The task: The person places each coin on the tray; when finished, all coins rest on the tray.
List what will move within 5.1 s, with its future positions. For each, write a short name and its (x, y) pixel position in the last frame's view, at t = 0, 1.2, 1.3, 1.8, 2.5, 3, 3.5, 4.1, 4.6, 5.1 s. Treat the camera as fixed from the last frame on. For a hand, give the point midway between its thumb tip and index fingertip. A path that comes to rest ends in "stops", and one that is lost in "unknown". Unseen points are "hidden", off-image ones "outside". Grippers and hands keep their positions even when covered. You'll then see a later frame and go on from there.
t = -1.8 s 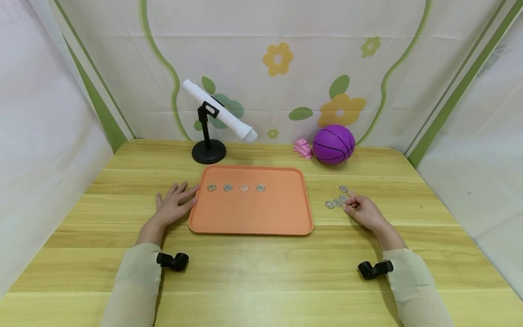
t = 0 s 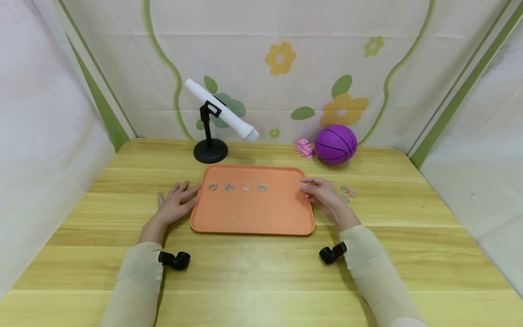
copper coin: (302, 185) (279, 187) stops
right hand: (301, 184) (278, 187) (279, 187) (309, 180) (338, 200) (332, 204) (333, 207) (336, 209) (334, 204) (334, 201)

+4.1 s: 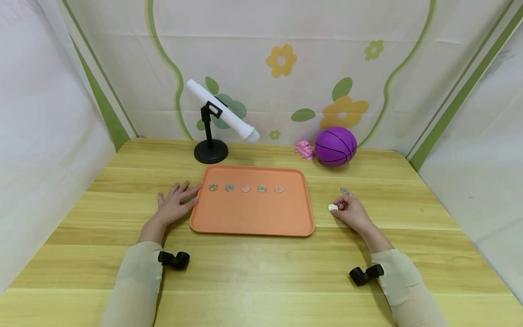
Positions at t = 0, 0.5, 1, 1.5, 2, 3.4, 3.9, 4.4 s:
silver coin: (333, 207) (334, 205) (334, 204) (308, 190) (252, 188) (209, 206) stops
right hand: (335, 210) (334, 206) (334, 202) (308, 189) (251, 187) (205, 206) (219, 196) (273, 194)

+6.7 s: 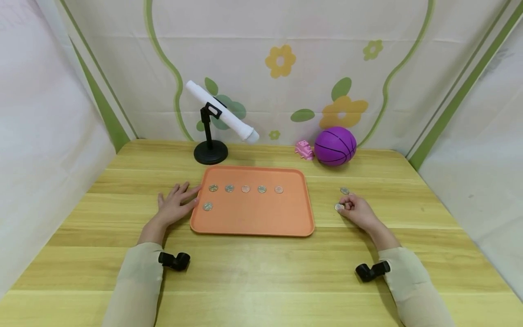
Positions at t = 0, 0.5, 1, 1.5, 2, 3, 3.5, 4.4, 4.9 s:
silver coin: (339, 207) (341, 205) (340, 203) (313, 193) (272, 184) (226, 201) (226, 205) stops
right hand: (341, 209) (340, 205) (340, 202) (313, 192) (271, 184) (222, 200) (222, 204) (239, 192) (292, 181)

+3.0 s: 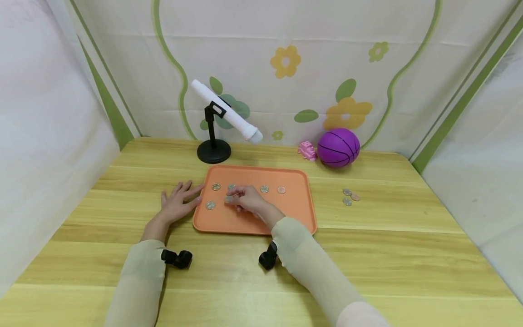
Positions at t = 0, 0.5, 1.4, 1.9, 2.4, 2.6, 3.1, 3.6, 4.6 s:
right hand: (225, 199) (225, 203) (242, 191) (294, 182) (344, 184) (358, 188) (364, 193) (359, 195) (358, 199)

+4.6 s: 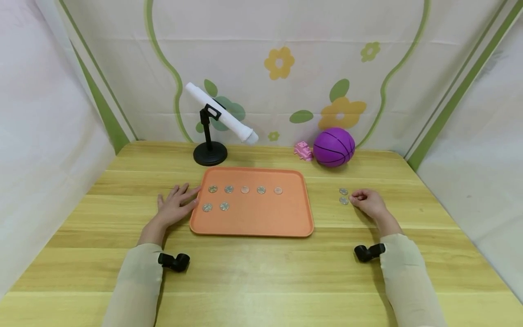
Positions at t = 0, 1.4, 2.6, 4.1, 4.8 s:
copper coin: (354, 198) (344, 190) (246, 197) (240, 206) (240, 206)
right hand: (354, 198) (345, 189) (244, 198) (248, 199) (311, 187)

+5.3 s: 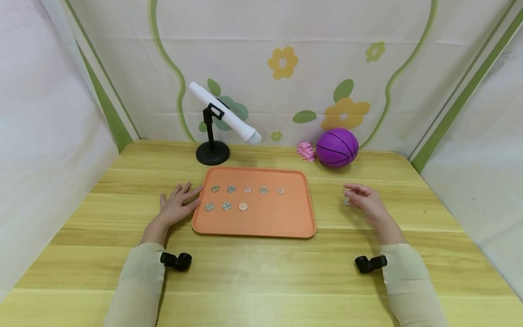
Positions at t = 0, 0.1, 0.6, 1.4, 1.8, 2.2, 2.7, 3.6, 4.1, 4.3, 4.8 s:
silver coin: (346, 202) (346, 202) (346, 202) (346, 201) (347, 202) (348, 201) (342, 197) (278, 193) (264, 203) stops
right hand: (346, 189) (349, 192) (350, 199) (348, 203) (349, 203) (348, 200) (342, 195) (278, 192) (262, 203) stops

